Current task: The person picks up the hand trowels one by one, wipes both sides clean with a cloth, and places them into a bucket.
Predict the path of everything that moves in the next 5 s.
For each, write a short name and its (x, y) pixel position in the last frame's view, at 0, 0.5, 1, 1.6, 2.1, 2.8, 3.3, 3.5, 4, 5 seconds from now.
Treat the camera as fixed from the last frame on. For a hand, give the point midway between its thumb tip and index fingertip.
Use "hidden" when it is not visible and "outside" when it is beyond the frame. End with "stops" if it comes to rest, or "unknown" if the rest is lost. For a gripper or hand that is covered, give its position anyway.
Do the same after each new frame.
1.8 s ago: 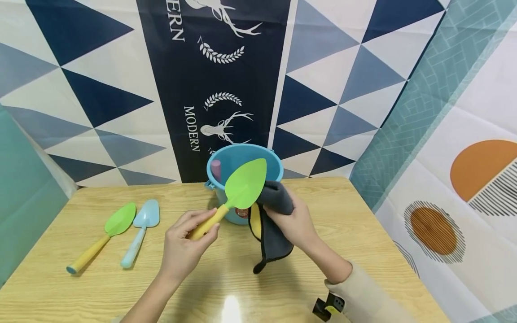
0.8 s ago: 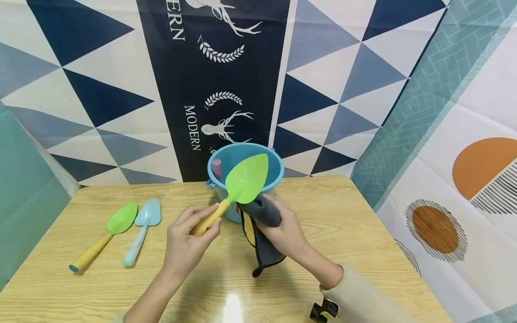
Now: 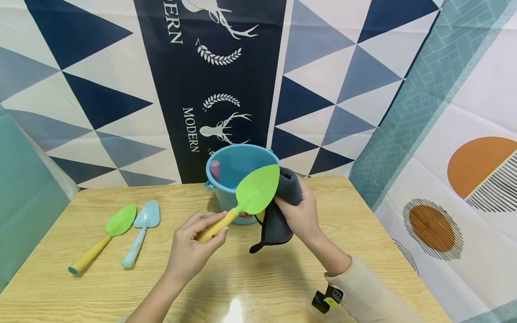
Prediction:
green trowel with yellow handle: (242, 205) (241, 198) (234, 195) (222, 193) (219, 187) (222, 178) (224, 173) (225, 172) (222, 176) (222, 179)
dark gray and yellow cloth: (277, 209) (267, 220) (258, 219) (269, 215) (273, 216) (275, 216) (276, 217) stops
left hand: (234, 223) (233, 217) (227, 214) (214, 211) (215, 198) (215, 184) (218, 178) (217, 176) (222, 173) (229, 171)
right hand: (285, 183) (266, 201) (262, 213) (271, 209) (276, 210) (279, 212) (281, 214) stops

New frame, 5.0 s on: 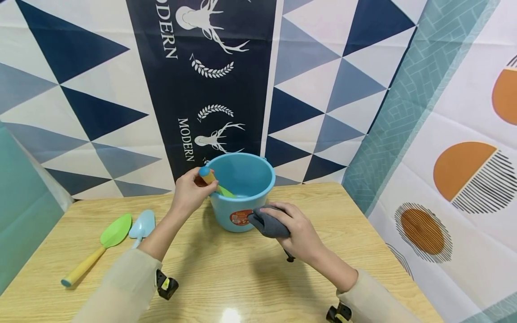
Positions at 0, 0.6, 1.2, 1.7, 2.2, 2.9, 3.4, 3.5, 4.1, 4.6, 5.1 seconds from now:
dark gray and yellow cloth: (271, 223) (273, 224) (272, 224) (268, 226) (263, 232) stops
right hand: (274, 220) (276, 221) (276, 220) (271, 224) (265, 229) stops

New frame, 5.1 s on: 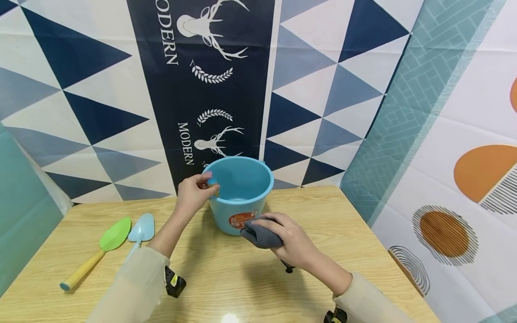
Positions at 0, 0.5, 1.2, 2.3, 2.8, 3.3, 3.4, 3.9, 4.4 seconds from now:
left hand: (223, 180) (212, 187) (184, 201) (147, 240) (141, 251) stops

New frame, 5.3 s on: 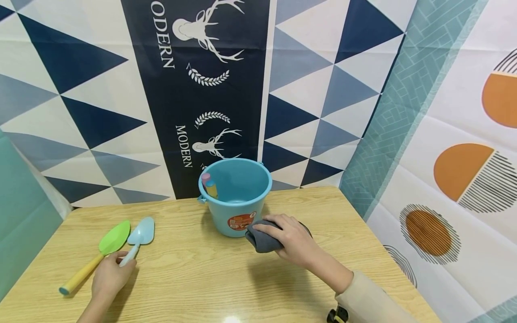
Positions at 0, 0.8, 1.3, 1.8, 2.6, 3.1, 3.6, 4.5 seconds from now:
light blue trowel: (137, 243) (138, 243) (139, 243) (147, 242) (166, 244) (182, 247) (198, 252) (220, 256)
dark gray and yellow cloth: (267, 237) (268, 236) (267, 235) (267, 234) (266, 232) (263, 230) (257, 229) (242, 239)
left hand: (138, 257) (137, 256) (138, 255) (145, 254) (161, 257) (174, 258) (188, 262) (212, 263)
right hand: (269, 236) (270, 235) (269, 233) (270, 232) (268, 230) (264, 229) (258, 228) (239, 242)

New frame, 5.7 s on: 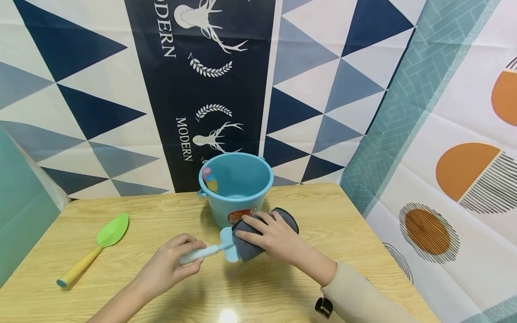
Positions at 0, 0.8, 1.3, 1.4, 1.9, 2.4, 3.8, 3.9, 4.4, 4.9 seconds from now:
dark gray and yellow cloth: (258, 234) (261, 233) (252, 240) (254, 238) (263, 230) (256, 238) (263, 230) (268, 229) (254, 242) (262, 235)
right hand: (254, 237) (254, 239) (242, 246) (244, 245) (255, 235) (246, 242) (255, 234) (259, 234) (242, 249) (254, 242)

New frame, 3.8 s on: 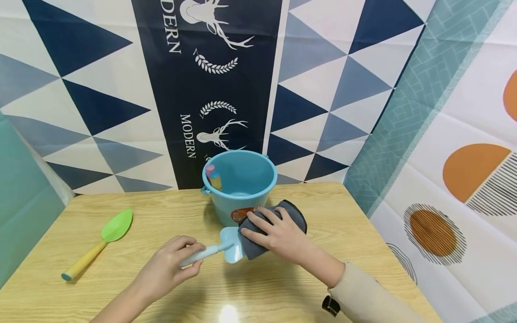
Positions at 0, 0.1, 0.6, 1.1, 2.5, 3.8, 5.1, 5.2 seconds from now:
light blue trowel: (222, 247) (221, 247) (222, 243) (222, 242) (228, 234) (242, 224) stops
dark gray and yellow cloth: (267, 229) (272, 228) (258, 241) (266, 234) (279, 230) (267, 239) (267, 236) (270, 234)
left hand: (214, 255) (212, 255) (212, 253) (210, 252) (212, 247) (229, 238) stops
right hand: (259, 233) (263, 232) (246, 248) (258, 241) (280, 206) (270, 211) (274, 206) (277, 203)

